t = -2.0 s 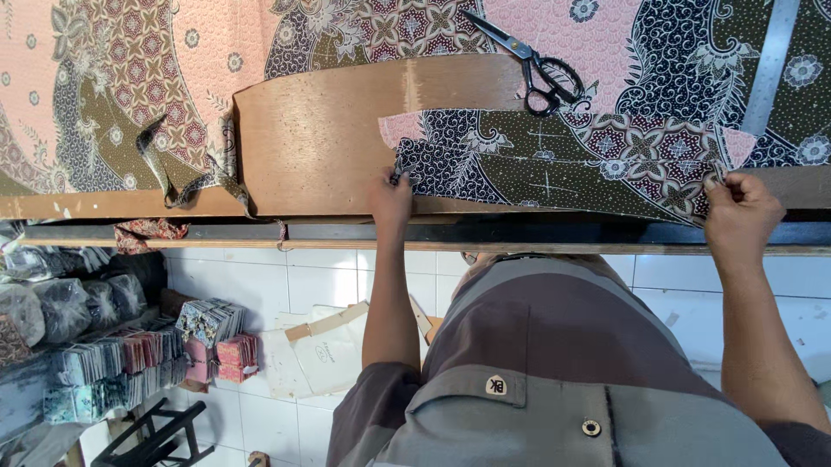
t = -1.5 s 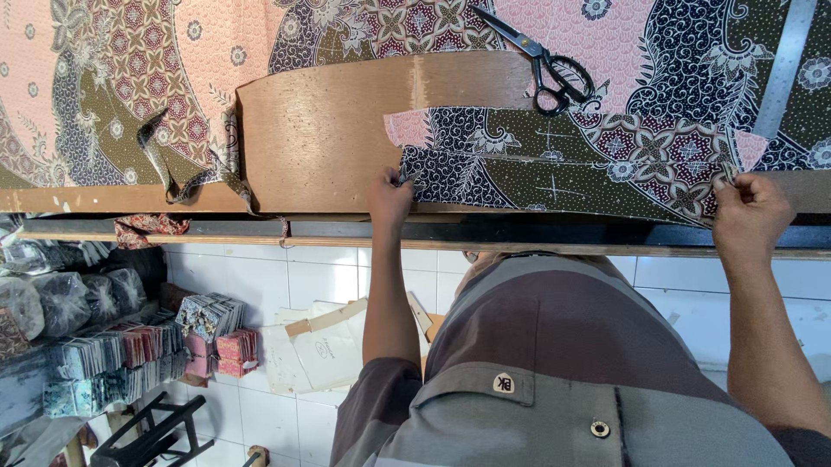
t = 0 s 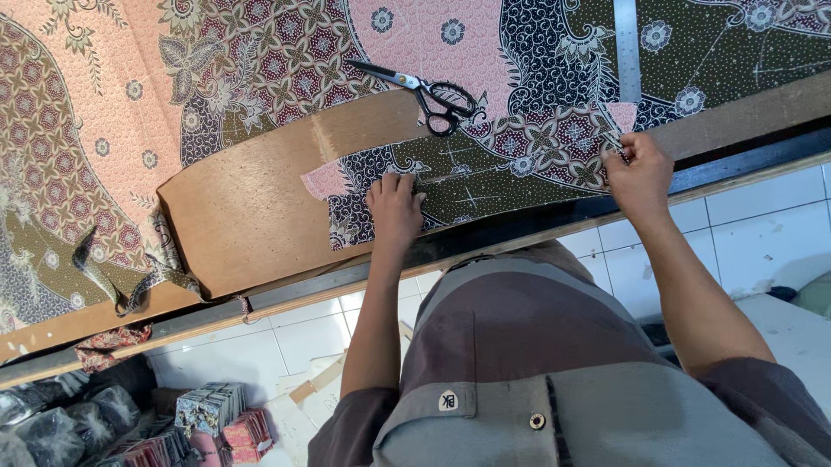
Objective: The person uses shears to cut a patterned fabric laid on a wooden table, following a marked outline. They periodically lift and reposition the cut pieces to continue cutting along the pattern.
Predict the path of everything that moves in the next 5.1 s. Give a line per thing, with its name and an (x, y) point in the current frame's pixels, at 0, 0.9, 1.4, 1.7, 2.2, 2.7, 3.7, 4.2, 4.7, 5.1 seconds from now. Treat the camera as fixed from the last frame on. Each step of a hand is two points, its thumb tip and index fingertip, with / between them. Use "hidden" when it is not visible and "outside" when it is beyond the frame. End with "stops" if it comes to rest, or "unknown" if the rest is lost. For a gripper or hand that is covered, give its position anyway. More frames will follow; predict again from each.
black-handled tailor shears: (421, 87) (421, 87) (421, 87) (421, 87) (421, 87) (421, 87) (421, 87) (421, 87) (421, 87) (363, 146)
batik collar piece with pink tips: (478, 173) (483, 163) (495, 149) (500, 147) (481, 180) (396, 243) (338, 2) outside outside outside
left hand: (422, 196)/(414, 177) (448, 190)/(443, 181) (450, 160)/(438, 135) (455, 158)/(442, 130) (465, 216)/(463, 207) (411, 228)/(404, 216) (365, 222)/(343, 205) (374, 225)/(348, 206) (372, 230)/(349, 209) (363, 231)/(341, 212)
right hand: (604, 154)/(620, 144) (624, 151)/(628, 158) (613, 131)/(633, 104) (582, 172)/(594, 151) (467, 231)/(477, 191) (451, 227)/(438, 217) outside outside outside (382, 154)/(381, 144)

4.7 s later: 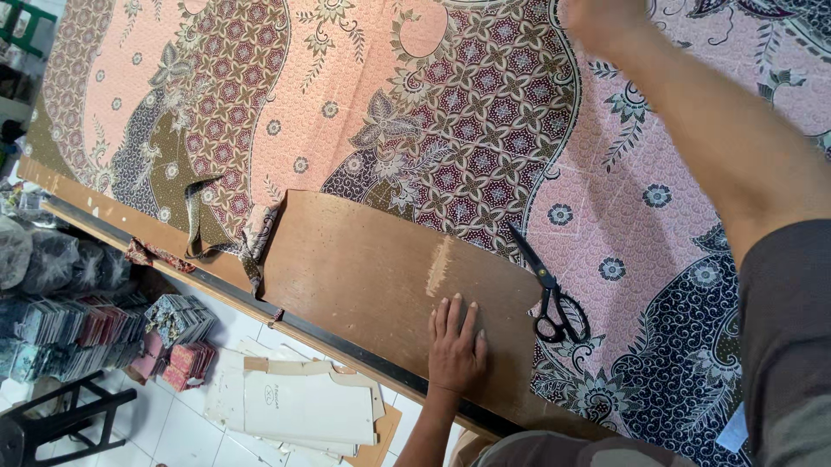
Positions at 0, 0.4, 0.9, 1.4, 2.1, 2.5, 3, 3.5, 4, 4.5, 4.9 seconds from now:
black-handled tailor shears: (549, 284) (546, 293) (534, 304) (543, 414) outside outside outside outside outside outside outside
batik collar piece with pink tips: (652, 55) (672, 11) stops
left hand: (478, 335)/(472, 303) (469, 329)/(463, 300) (462, 331)/(454, 305) (438, 320)/(425, 294) outside outside outside outside outside outside outside
right hand: (570, 34)/(578, 34) (547, 299)/(551, 290) (520, 319)/(525, 299) (514, 382)/(509, 382) outside outside outside outside outside outside outside

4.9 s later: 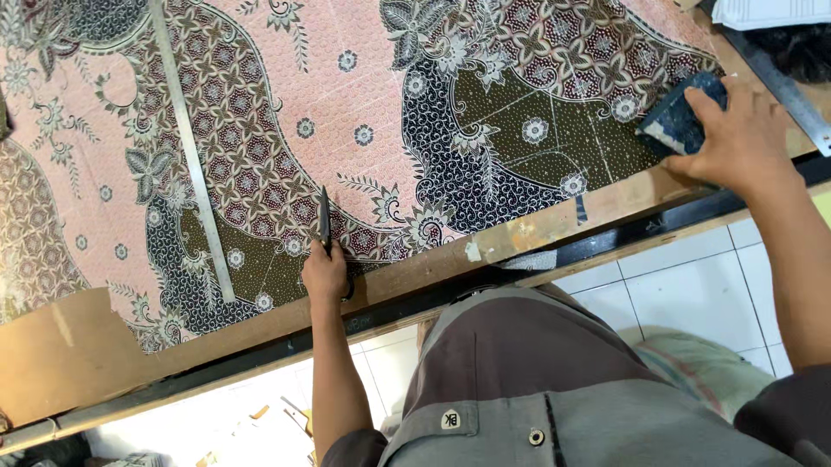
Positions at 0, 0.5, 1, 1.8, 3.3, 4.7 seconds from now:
black-handled tailor shears: (326, 239) (320, 244) (365, 253) (378, 316) (620, 248) (610, 249)
blue fabric weight with handle: (688, 117) (695, 144) hidden hidden (717, 126) (717, 126)
left hand: (335, 244)/(325, 255) (329, 246)/(316, 249) (368, 246)/(379, 247) (253, 294)/(246, 281) (559, 194)/(565, 181) (572, 210)/(577, 188)
right hand: (668, 166)/(695, 95) (627, 186)/(645, 159) (404, 284)/(389, 267) (388, 347)/(393, 342) (631, 261)/(626, 272) (608, 273)/(617, 281)

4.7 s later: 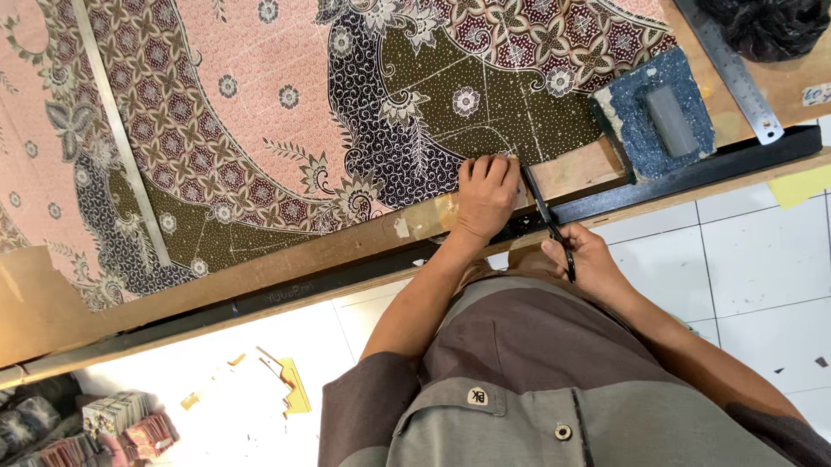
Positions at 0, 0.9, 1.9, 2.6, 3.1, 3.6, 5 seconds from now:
black-handled tailor shears: (548, 218) (538, 209) (578, 141) (587, 95) (567, 59) (562, 46) (483, 75)
left hand: (509, 179)/(513, 157) (487, 187)/(488, 165) (509, 156)/(506, 140) (519, 146)/(515, 129) (528, 137)/(523, 121) stops
right hand: (543, 243)/(553, 250) (539, 228)/(549, 238) (582, 160)/(606, 166) (598, 111)/(632, 110) (600, 69)/(629, 52) (588, 57)/(612, 35) (505, 85)/(523, 65)

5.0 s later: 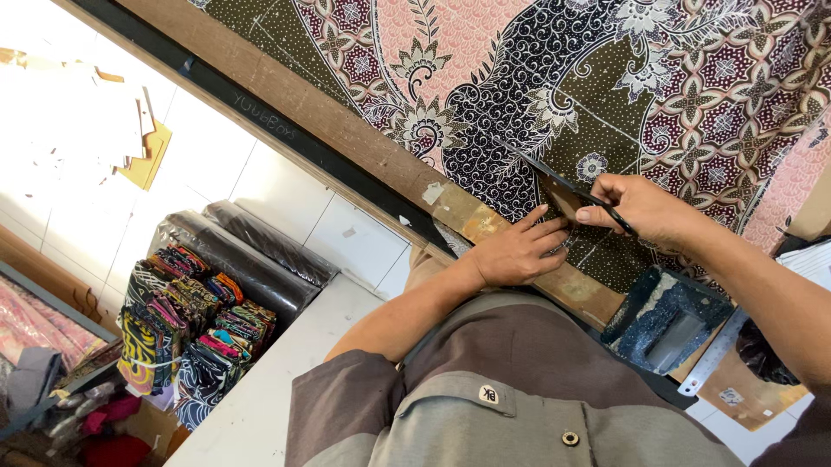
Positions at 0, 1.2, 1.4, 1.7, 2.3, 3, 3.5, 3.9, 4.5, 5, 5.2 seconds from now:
black-handled tailor shears: (571, 189) (519, 166) (507, 158) (476, 136) (424, 106) (387, 87) (384, 110) (389, 92) (377, 74) (367, 54) (361, 44)
left hand: (544, 264)/(561, 250) (532, 230)/(541, 201) (531, 230)/(546, 198) (532, 229)/(550, 192) (532, 227)/(548, 190) (530, 236)/(543, 190) (335, 106)/(300, 76) (359, 100)/(321, 67) (357, 94)/(317, 59) (354, 88)/(318, 52) (352, 86)/(318, 50)
right hand: (577, 216)/(599, 217) (525, 193)/(545, 195) (514, 182)/(535, 189) (484, 158)/(506, 164) (428, 125)/(455, 133) (392, 109)/(414, 116) (386, 127)/(407, 134) (392, 112)/(414, 120) (383, 95)/(407, 101) (375, 73)/(396, 81) (368, 63)/(391, 68)

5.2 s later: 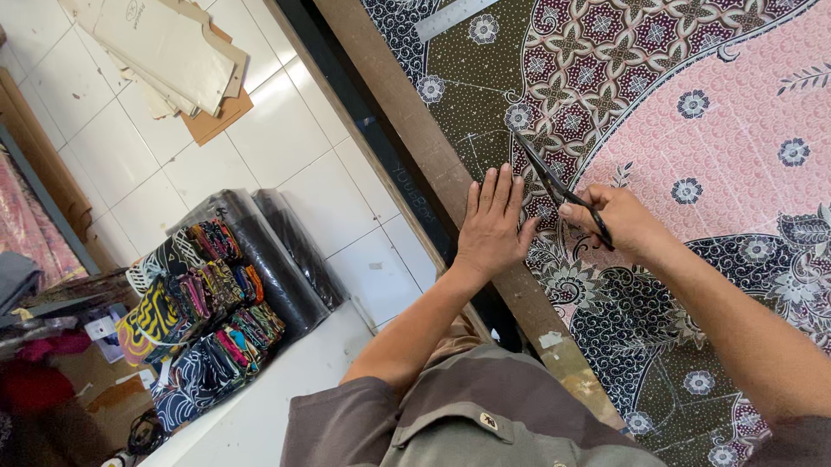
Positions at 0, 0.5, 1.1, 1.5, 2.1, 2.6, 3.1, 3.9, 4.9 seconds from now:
black-handled tailor shears: (558, 187) (567, 155) (570, 107) (563, 91) (549, 87) (537, 84) (541, 112) (727, 347) (801, 311)
narrow batik fabric strip: (561, 282) (561, 282) (561, 282) (561, 282) (561, 282) (561, 282) (561, 282) (543, 319) (581, 303)
left hand: (533, 221)/(517, 177) (533, 206)/(514, 164) (529, 188)/(511, 151) (530, 185)/(511, 149) (533, 193)/(517, 155) (532, 194)/(518, 155) (546, 202)/(532, 163) (497, 273)/(492, 254) (490, 271)/(484, 256)
right hand: (561, 210)/(575, 217) (573, 177)/(586, 183) (579, 125)/(607, 121) (573, 112)/(601, 92) (575, 103)/(595, 76) (560, 103)/(577, 75) (571, 139)/(598, 117) (681, 401)/(717, 380) (693, 437)/(745, 422)

